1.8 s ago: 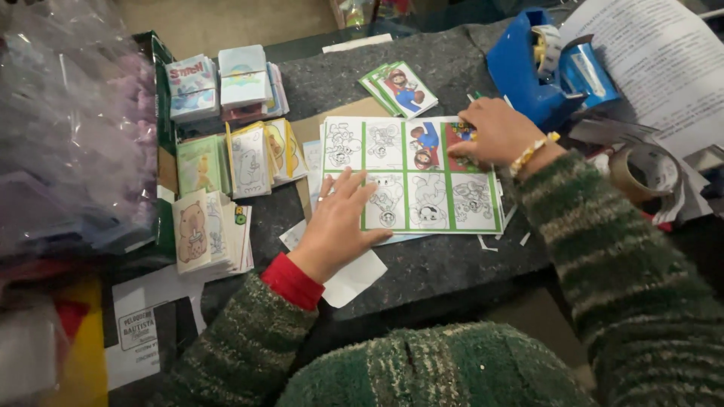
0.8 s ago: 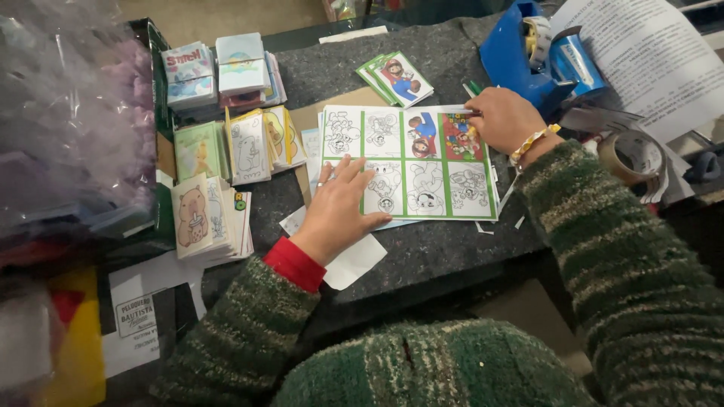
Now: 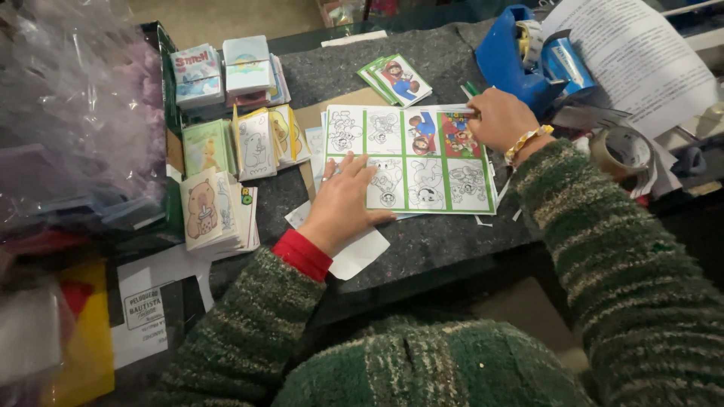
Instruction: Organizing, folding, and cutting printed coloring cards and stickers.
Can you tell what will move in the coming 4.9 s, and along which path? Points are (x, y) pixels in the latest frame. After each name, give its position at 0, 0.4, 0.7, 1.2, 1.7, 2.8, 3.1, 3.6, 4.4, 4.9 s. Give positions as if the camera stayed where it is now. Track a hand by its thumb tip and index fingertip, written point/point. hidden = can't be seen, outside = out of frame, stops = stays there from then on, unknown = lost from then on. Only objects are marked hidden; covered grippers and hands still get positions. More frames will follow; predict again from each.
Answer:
Mario coloring sheet with green borders: (407, 159) (406, 158) (404, 156) (405, 152) (406, 151) (408, 147) (407, 148) (405, 148) (393, 152) (388, 149)
left hand: (394, 218)/(373, 167) (389, 217)/(371, 169) (387, 211)/(371, 169) (387, 207)/(374, 170) (385, 206)/(373, 169) (386, 203)/(380, 181) (385, 200)/(380, 181) (379, 196)/(382, 186) (378, 201)/(387, 186) (375, 186)/(379, 179)
right hand: (472, 120)/(471, 111) (473, 149)/(477, 140) (483, 162)/(484, 149) (482, 173)/(479, 162) (484, 212)/(475, 180) (487, 163)/(476, 160) (489, 164)/(476, 160) (493, 174)/(486, 167) (469, 184)/(471, 180) (553, 185)/(546, 194)

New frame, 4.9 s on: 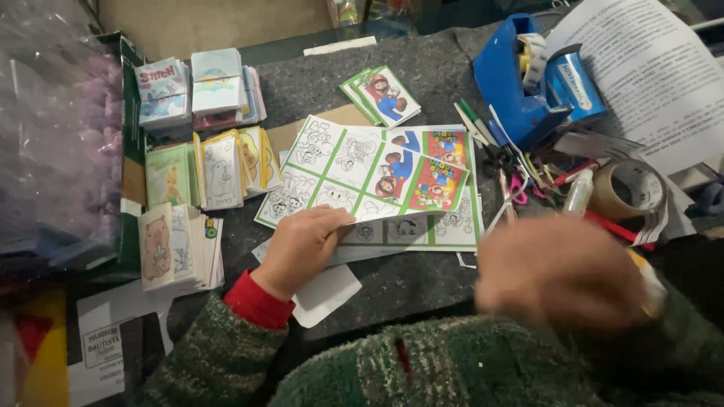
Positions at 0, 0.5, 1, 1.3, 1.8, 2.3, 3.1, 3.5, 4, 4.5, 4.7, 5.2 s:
Mario coloring sheet with green borders: (364, 187) (369, 188) (375, 191) (394, 186) (401, 134) (375, 160) (364, 207) (346, 205) (343, 207) (352, 203) (351, 200) (357, 204)
left hand: (348, 227)/(352, 220) (350, 228)/(356, 222) (366, 254)/(357, 212) (351, 224)/(343, 205) (322, 217)/(331, 207) (298, 192)/(306, 184) (335, 225)/(333, 187) (329, 213)/(323, 192) (341, 227)/(327, 201) (340, 233)/(328, 189) (341, 232)/(327, 191) (343, 236)/(330, 203)
right hand: (526, 280)/(521, 281) (447, 214)/(458, 180) (448, 220)/(460, 203) (491, 156)/(496, 162) (535, 61)/(520, 71) (469, 118)/(469, 114) (396, 180)/(388, 166) (403, 190)/(411, 145) (385, 217)/(388, 200) (404, 198)/(408, 198) (408, 196)/(417, 194) (415, 197)/(433, 178)

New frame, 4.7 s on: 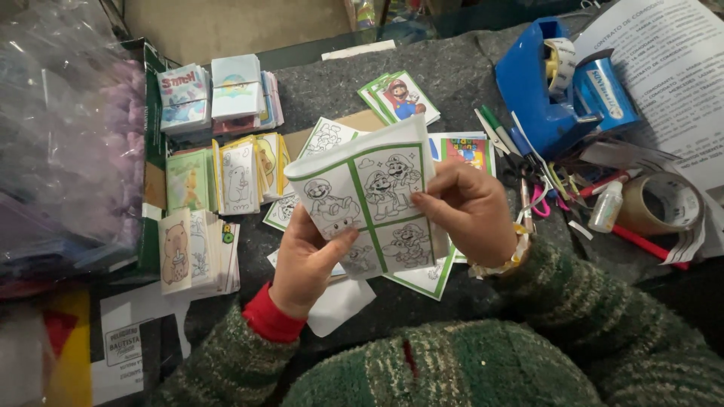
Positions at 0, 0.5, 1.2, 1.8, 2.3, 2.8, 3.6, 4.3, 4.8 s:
Mario coloring sheet with green borders: (362, 203) (368, 207) (383, 201) (383, 199) (387, 198) (375, 224) (376, 228) (380, 231) (388, 234)
left hand: (352, 236)/(338, 195) (354, 240)/(341, 206) (349, 233)/(346, 207) (347, 224)/(351, 207) (344, 219)/(354, 214) (322, 202)/(330, 188) (313, 203)/(310, 177) (314, 197)/(320, 184) (365, 176)/(358, 183)
right hand: (420, 201)/(428, 198) (426, 201)/(445, 182) (425, 174)/(433, 139) (423, 170)/(423, 144) (424, 169)/(423, 148) (415, 189)/(414, 165) (413, 193)/(409, 171) stops

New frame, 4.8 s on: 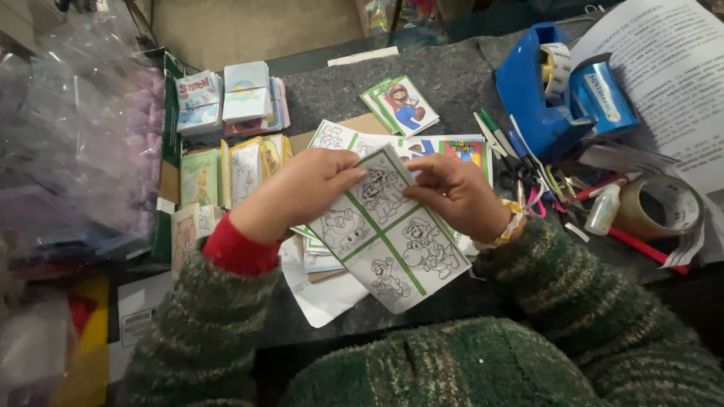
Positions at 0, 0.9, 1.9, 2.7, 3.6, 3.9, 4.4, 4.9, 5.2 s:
Mario coloring sheet with green borders: (385, 231) (374, 189) (376, 185) (379, 188) (387, 176) (388, 182) (380, 180) (367, 166) (364, 167)
left hand: (363, 173)/(356, 181) (324, 175)/(320, 186) (384, 273)/(358, 214) (392, 237)/(378, 216) (333, 177)/(340, 173) (361, 191)/(368, 184) (354, 189)/(364, 186) (344, 180)/(353, 174) (339, 180)/(350, 174)
right hand: (410, 195)/(401, 170) (354, 267)/(351, 200) (421, 271)/(421, 199) (439, 235)/(437, 208) (434, 198)/(421, 184) (431, 195)/(419, 185) (459, 164)/(452, 166) (514, 168)/(521, 158) (506, 175)/(514, 162)

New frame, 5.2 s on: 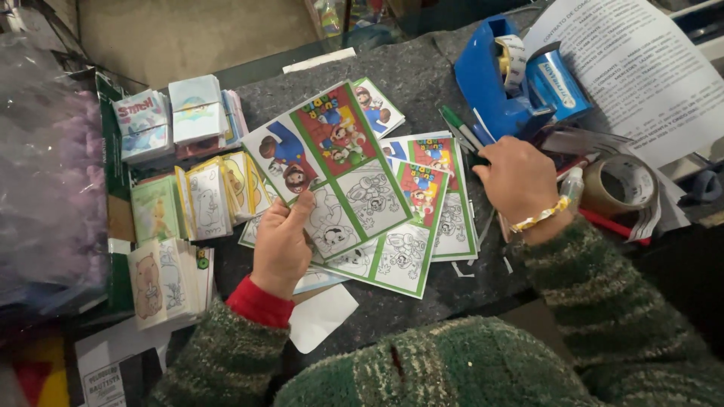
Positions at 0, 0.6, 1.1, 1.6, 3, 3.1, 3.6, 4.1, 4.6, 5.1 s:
Mario coloring sheet with green borders: (329, 177) (370, 210) (398, 198) (399, 217) (285, 159) (286, 160) (294, 163) stops
black-handled scissors: (481, 156) (474, 158) (442, 149) (426, 161) (415, 206) (411, 205) (405, 206) stops
left hand: (304, 195)/(315, 186) (332, 234)/(350, 221) (330, 210)/(332, 192) (363, 210)/(369, 213) (249, 186)/(252, 168) (250, 186)/(249, 166) (258, 189)/(264, 182) (257, 190)/(261, 179) (256, 191)/(256, 174) (254, 191)/(255, 175)
right hand: (475, 170)/(482, 157) (479, 173)/(484, 157) (455, 177)/(449, 160) (440, 186)/(430, 166) (440, 238)/(410, 213) (443, 241)/(411, 216) (440, 238)/(409, 215) (438, 239)/(411, 214) (431, 234)/(413, 214) (430, 229)/(414, 215)

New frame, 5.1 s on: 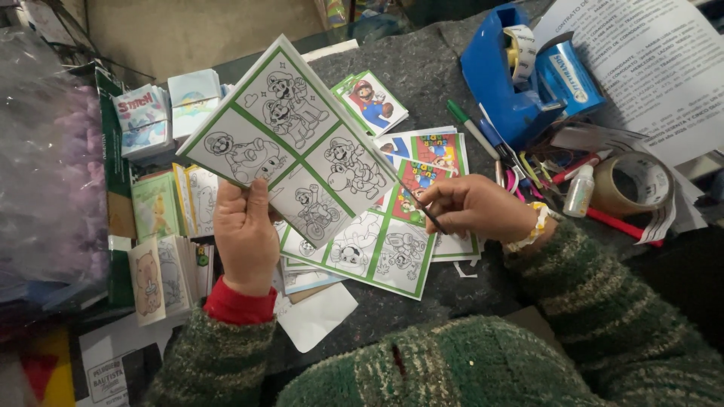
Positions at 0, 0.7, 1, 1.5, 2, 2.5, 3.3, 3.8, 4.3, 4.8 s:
Mario coloring sheet with green borders: (296, 155) (322, 167) (323, 168) (351, 187) (352, 187) (373, 206) (370, 201) (363, 194) (370, 198) (370, 201)
black-handled scissors: (411, 194) (416, 200) (417, 199) (429, 202) hidden hidden (463, 141) (459, 141) stops
left hand: (258, 183)/(260, 167) (282, 194)/(290, 181) (283, 193)/(291, 179) (312, 203)/(319, 192) (314, 201)/(320, 189) (332, 213)/(339, 194) (330, 208)/(336, 192) (326, 202)/(329, 192) (335, 217)/(341, 202) (325, 219)/(325, 231)
right hand: (436, 224)/(420, 210) (435, 225)/(414, 198) (436, 218)/(419, 202) (429, 221)/(408, 189) (426, 213)/(414, 198) (431, 214)/(412, 179) (468, 163)/(473, 144) (463, 160)/(472, 148) (404, 189)/(390, 180) (407, 192)/(393, 182)

